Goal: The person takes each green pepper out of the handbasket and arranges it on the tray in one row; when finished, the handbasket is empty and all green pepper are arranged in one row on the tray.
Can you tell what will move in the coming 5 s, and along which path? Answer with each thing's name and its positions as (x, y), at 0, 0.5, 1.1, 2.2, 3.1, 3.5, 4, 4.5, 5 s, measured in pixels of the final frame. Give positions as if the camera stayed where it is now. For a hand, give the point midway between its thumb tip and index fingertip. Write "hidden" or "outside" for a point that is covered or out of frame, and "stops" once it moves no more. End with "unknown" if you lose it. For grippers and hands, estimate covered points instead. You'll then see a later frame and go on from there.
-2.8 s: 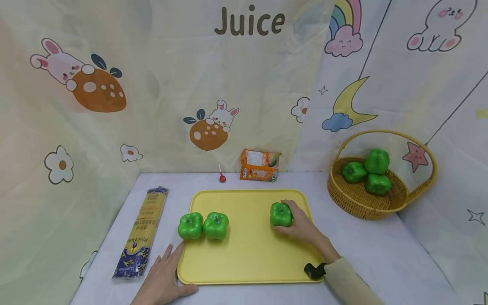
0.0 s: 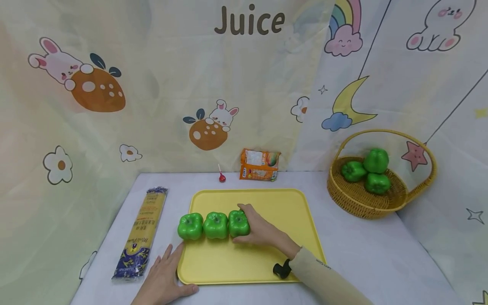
right hand: (236, 223) (237, 222) (256, 214) (329, 174) (365, 162) (375, 159) (379, 158) (383, 157) (383, 160)

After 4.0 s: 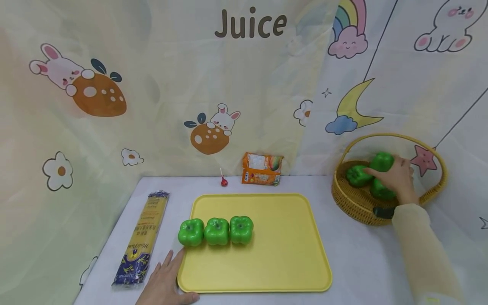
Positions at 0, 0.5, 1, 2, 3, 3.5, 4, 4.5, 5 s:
green bell pepper: (382, 164) (383, 163) (383, 163) (383, 164) (373, 174) (354, 179) (332, 192) (311, 204) (296, 213)
right hand: (386, 162) (390, 161) (390, 164) (394, 163) (379, 168) (360, 178) (337, 188) (313, 201) (294, 208)

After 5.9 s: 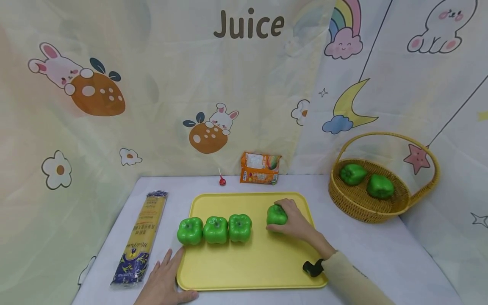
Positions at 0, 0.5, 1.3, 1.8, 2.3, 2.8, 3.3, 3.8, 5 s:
green bell pepper: (278, 217) (271, 220) (266, 224) stops
right hand: (272, 217) (264, 222) (261, 224) (260, 225) (260, 225) (264, 224) (267, 225) (288, 215) (347, 173)

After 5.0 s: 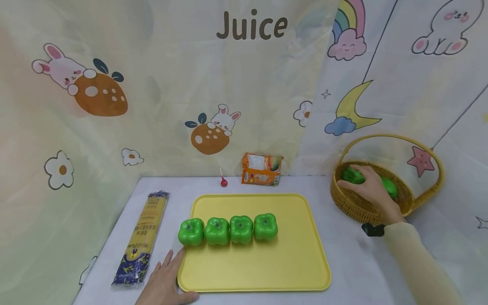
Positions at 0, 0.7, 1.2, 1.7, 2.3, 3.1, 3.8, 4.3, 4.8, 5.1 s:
right hand: (349, 175) (355, 168) (354, 170) (354, 173) (353, 173) (356, 172) (359, 174) (361, 174) (364, 170) (362, 169)

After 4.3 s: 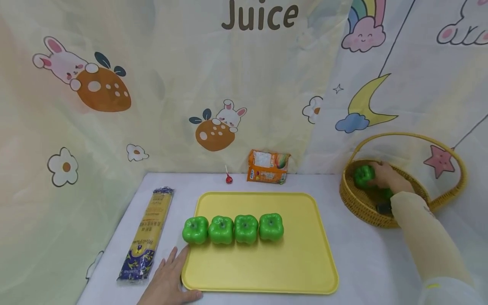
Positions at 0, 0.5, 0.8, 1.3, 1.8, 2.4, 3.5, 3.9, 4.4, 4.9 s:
green bell pepper: (364, 176) (367, 172) (366, 169) (359, 178) (333, 198) (306, 222) (295, 225) stops
right hand: (373, 174) (377, 169) (375, 169) (367, 181) (343, 201) (313, 225) (299, 228) (300, 226) (315, 220) (371, 185)

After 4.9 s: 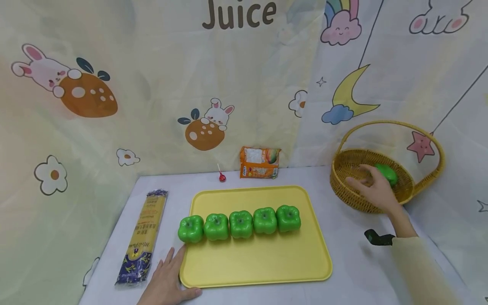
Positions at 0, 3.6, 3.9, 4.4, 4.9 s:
green bell pepper: (385, 175) hidden (367, 173) (352, 177) (327, 205)

